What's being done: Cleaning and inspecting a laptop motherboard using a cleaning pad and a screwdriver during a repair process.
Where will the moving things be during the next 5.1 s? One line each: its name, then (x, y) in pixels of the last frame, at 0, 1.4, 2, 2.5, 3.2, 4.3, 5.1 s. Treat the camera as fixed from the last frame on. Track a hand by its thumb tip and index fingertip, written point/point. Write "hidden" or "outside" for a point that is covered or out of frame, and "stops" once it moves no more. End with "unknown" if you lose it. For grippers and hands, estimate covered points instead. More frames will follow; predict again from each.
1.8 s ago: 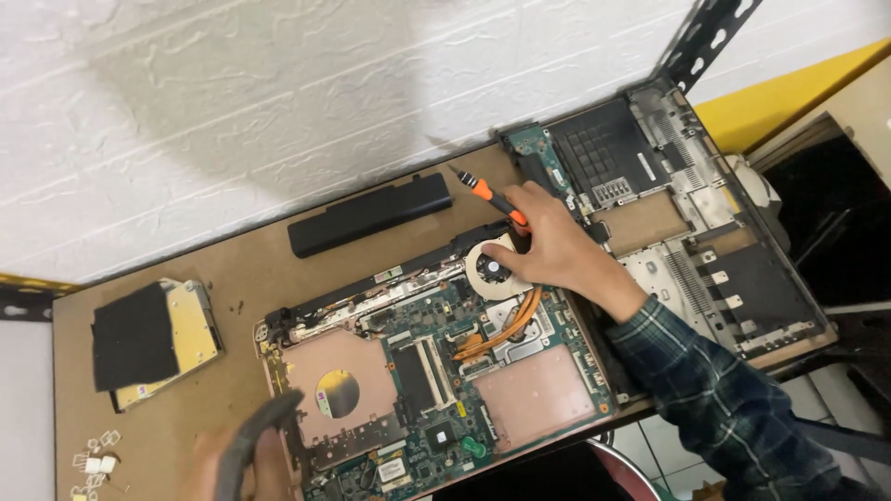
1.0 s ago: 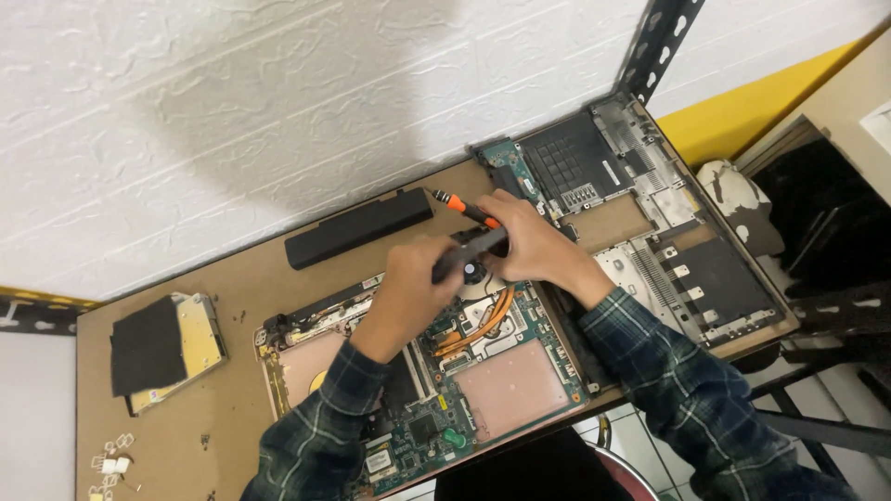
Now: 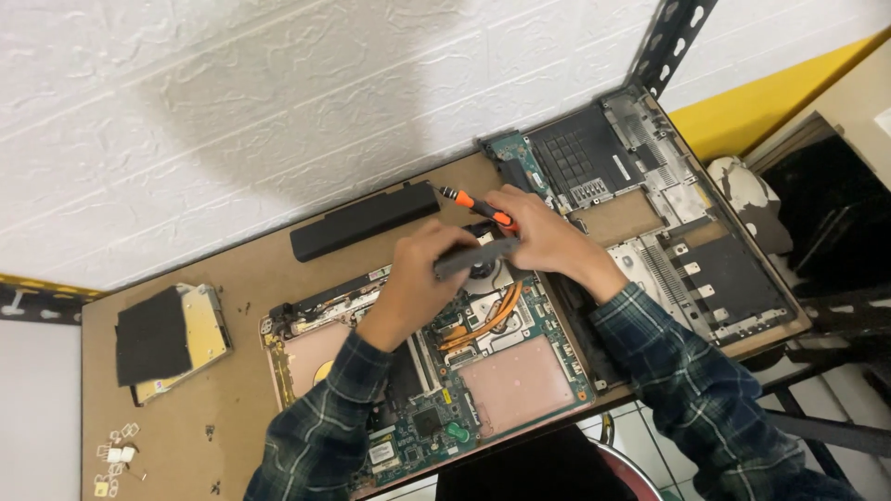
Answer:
dark grey square cleaning pad: (475, 256) (477, 261) (481, 255) (511, 276) (490, 309) (452, 262) (437, 235)
orange and black screwdriver: (479, 207) (477, 203) (488, 193) stops
left hand: (464, 269)/(480, 248) (449, 269)/(470, 251) (466, 273)/(480, 248) (477, 287)/(505, 263) (485, 297)/(495, 283) (424, 255)/(451, 242) (438, 251)/(436, 240)
right hand: (487, 251)/(479, 221) (468, 246)/(479, 222) (480, 226)/(478, 212) (485, 225)/(482, 206) stops

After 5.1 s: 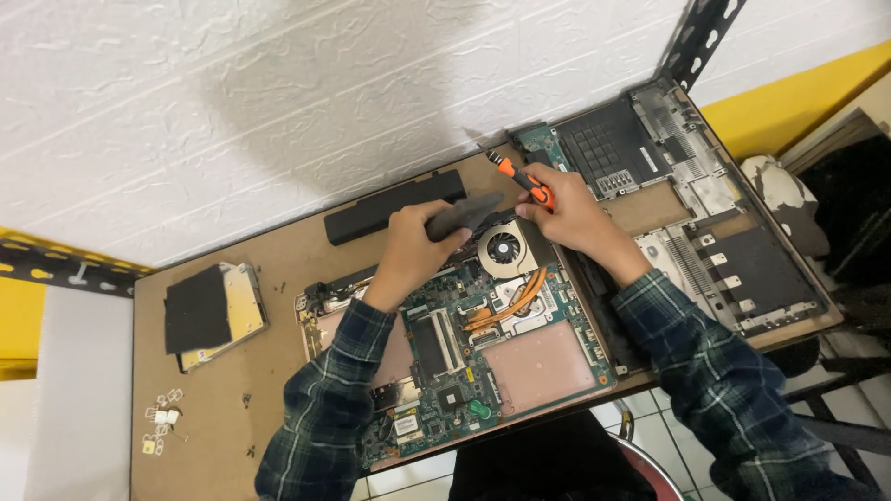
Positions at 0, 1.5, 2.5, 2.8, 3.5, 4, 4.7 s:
dark grey square cleaning pad: (465, 216) (459, 222) (437, 234) (460, 253) (308, 223) (436, 229) (444, 253)
left hand: (466, 231)/(464, 220) (458, 235)/(458, 219) (428, 243)/(439, 227) (431, 256)/(452, 245) (335, 228)/(319, 212) (432, 242)/(436, 223) (420, 263)/(440, 240)

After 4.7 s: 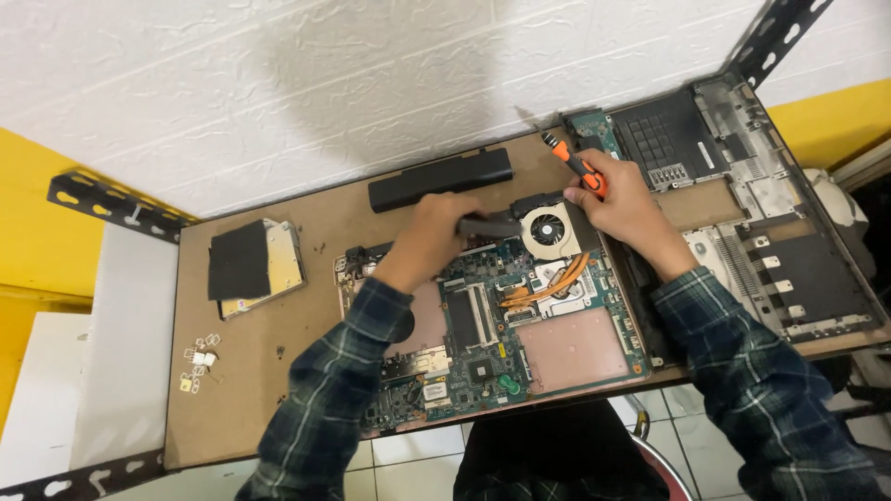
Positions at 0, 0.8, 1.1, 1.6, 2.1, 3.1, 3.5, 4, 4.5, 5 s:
dark grey square cleaning pad: (487, 227) (390, 249) (389, 246) (391, 260) (291, 228) (332, 300) (287, 312) (346, 348) (334, 351) (373, 334)
left hand: (462, 234)/(484, 213) (380, 263)/(395, 241) (369, 263)/(385, 244) (372, 272)/(386, 255) (304, 239)/(243, 187) (322, 333)/(337, 306) (291, 346)/(295, 317) (327, 391)/(355, 367) (321, 392)/(341, 368) (349, 358)/(378, 343)

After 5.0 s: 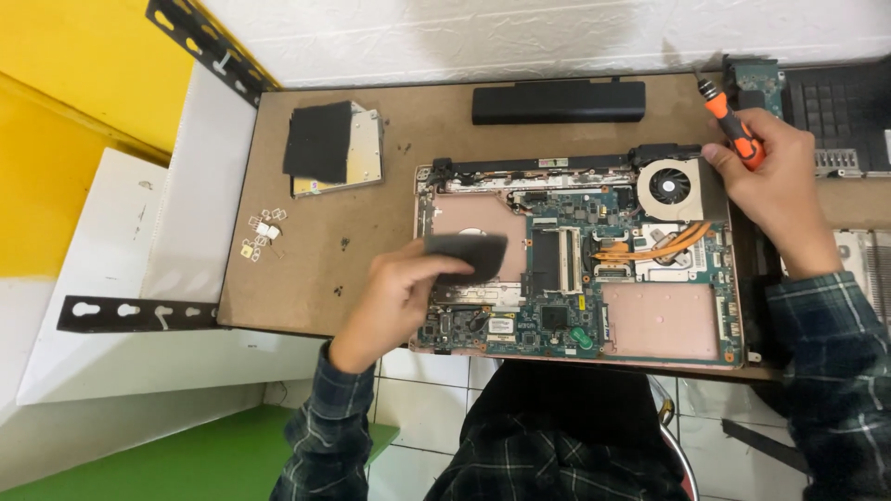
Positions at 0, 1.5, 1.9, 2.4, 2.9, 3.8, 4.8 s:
dark grey square cleaning pad: (464, 257) (361, 244) (360, 248) (362, 247) (400, 284) (476, 214) (723, 172)
orange and black screwdriver: (731, 124) (733, 127) (727, 128) (727, 127) (748, 123) (792, 101) (787, 113)
left hand: (431, 275)/(470, 268) (369, 250)/(364, 247) (371, 257)/(376, 256) (379, 266)/(372, 253) (459, 360)/(406, 268) (471, 256)/(489, 235) (676, 181)/(773, 91)
right hand: (708, 148)/(715, 133) (712, 147)/(717, 138) (706, 145)/(716, 138) (709, 149)/(718, 143) (714, 146)/(722, 132) (794, 122)/(763, 110) (722, 156)/(786, 88)

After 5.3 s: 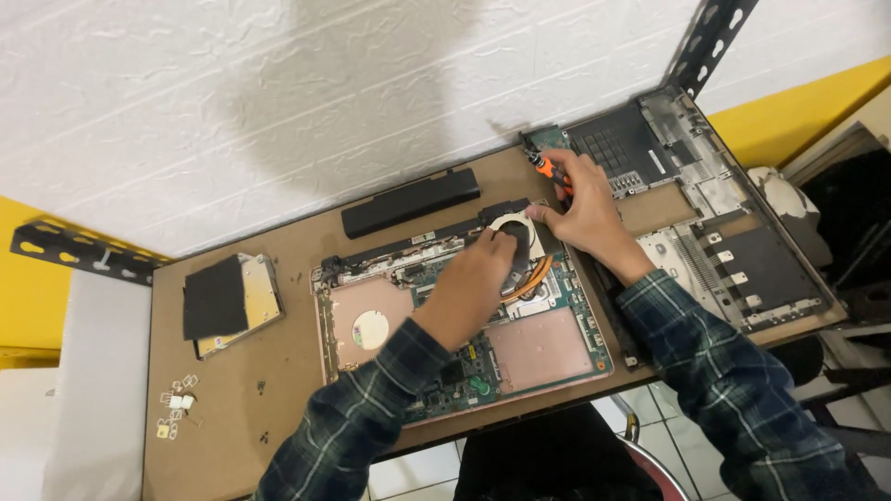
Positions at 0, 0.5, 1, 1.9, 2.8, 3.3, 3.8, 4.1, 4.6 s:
dark grey square cleaning pad: (515, 253) (538, 254) (519, 244) (527, 283) (545, 334) (554, 335) (570, 367) (566, 374) (557, 335)
orange and black screwdriver: (554, 174) (549, 187) (548, 187) (548, 191) stops
left hand: (495, 261)/(511, 241) (522, 258)/(529, 238) (503, 247)/(517, 237) (558, 303)/(561, 292) (561, 337)/(567, 324) (566, 347)/(576, 322) (570, 375)/(579, 359) (592, 384)/(582, 377) (577, 358)/(579, 334)
right hand: (528, 218)/(541, 161) (531, 212)/(538, 168) (531, 210)/(536, 169) (533, 211)/(534, 172) (531, 206)/(535, 177) stops

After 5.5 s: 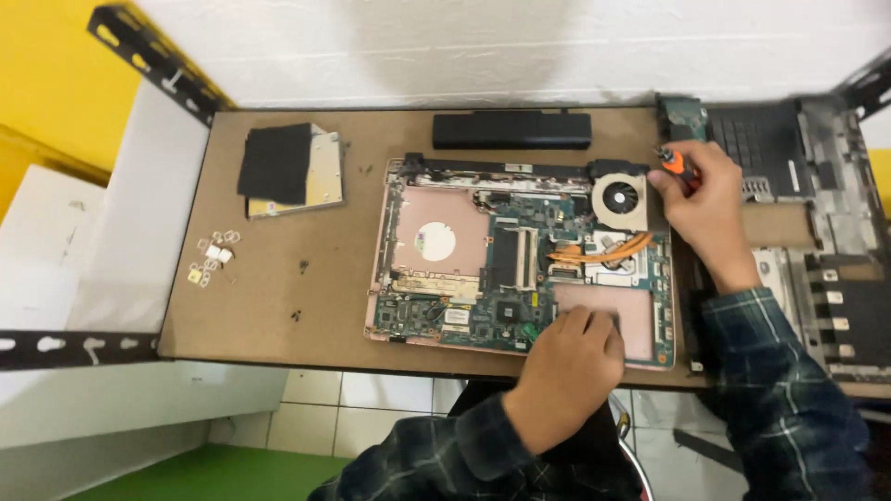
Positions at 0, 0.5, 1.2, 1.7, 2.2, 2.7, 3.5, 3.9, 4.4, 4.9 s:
dark grey square cleaning pad: (590, 320) (425, 216) (470, 222) (475, 232) (418, 237) (468, 266) (403, 241) (404, 250) (349, 237) (363, 228)
orange and black screwdriver: (679, 167) (661, 170) stops
left hand: (590, 340)/(601, 342) (413, 232)/(420, 202) (456, 245)/(468, 211) (481, 257)/(479, 220) (407, 238)/(422, 217) (458, 274)/(471, 255) (405, 267)/(411, 235) (394, 267)/(404, 239) (338, 244)/(339, 218) (344, 228)/(347, 203)
right hand: (658, 172)/(661, 155) (632, 184)/(650, 161) (629, 184)/(646, 160) stops

